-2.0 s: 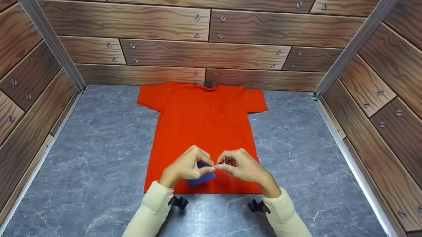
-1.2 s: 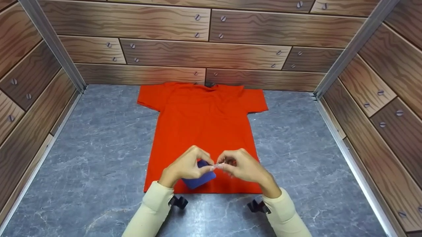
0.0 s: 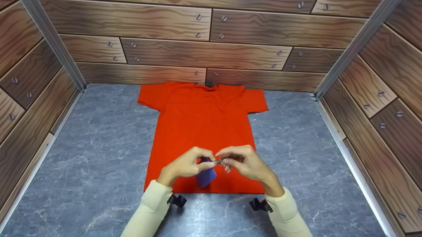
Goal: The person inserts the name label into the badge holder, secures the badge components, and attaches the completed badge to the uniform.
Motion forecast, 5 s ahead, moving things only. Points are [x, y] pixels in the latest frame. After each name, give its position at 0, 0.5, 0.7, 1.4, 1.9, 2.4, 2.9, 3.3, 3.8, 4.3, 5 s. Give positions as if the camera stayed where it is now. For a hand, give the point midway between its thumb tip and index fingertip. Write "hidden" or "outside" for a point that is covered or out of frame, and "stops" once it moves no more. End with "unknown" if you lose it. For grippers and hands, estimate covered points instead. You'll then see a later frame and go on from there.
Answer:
blue badge holder with clip: [206, 175] [207, 180] [205, 182] [207, 181] [208, 173] [208, 176] [211, 173] [214, 170] [218, 176] [215, 179] [214, 179]
left hand: [221, 168] [221, 170] [221, 172] [224, 173] [226, 172] [228, 174] [228, 168] [228, 167] [231, 160] [229, 157] [227, 157]
right hand: [225, 162] [226, 160] [227, 160] [227, 160] [228, 159] [230, 162] [232, 158] stops

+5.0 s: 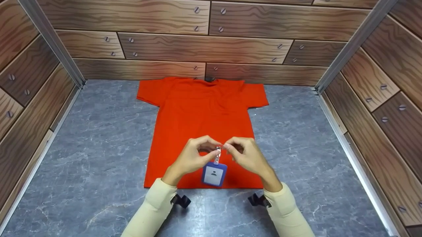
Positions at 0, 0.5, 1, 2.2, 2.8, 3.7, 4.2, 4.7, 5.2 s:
blue badge holder with clip: [214, 174] [215, 175] [214, 176] [216, 178] [215, 170] [217, 166] [214, 162] [209, 150] [205, 138]
left hand: [227, 152] [228, 152] [227, 154] [224, 155] [225, 149] [225, 141] [223, 134] [216, 122] [212, 112]
right hand: [229, 151] [229, 151] [228, 152] [226, 153] [228, 148] [230, 143] [227, 136] [233, 119] [235, 112]

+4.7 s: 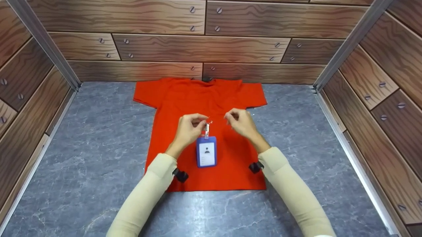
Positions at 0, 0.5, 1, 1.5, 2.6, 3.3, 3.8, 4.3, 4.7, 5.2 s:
blue badge holder with clip: [207, 152] [204, 140] [203, 131] [205, 128] [212, 125] stops
left hand: [214, 124] [210, 113] [210, 108] [215, 105] [220, 108] stops
right hand: [231, 120] [233, 113] [228, 109] [227, 108] [230, 110] [228, 111] [227, 112] [226, 112] [227, 109] [227, 109]

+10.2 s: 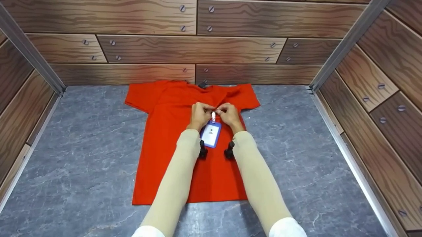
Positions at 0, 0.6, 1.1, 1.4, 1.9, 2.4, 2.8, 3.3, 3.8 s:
left hand: [219, 112] [219, 114] [219, 116] [219, 116] [217, 113] [209, 111] [206, 110] [201, 108] [201, 110]
right hand: [224, 114] [224, 115] [223, 116] [223, 116] [226, 113] [227, 112] [228, 113] [234, 113] [233, 116]

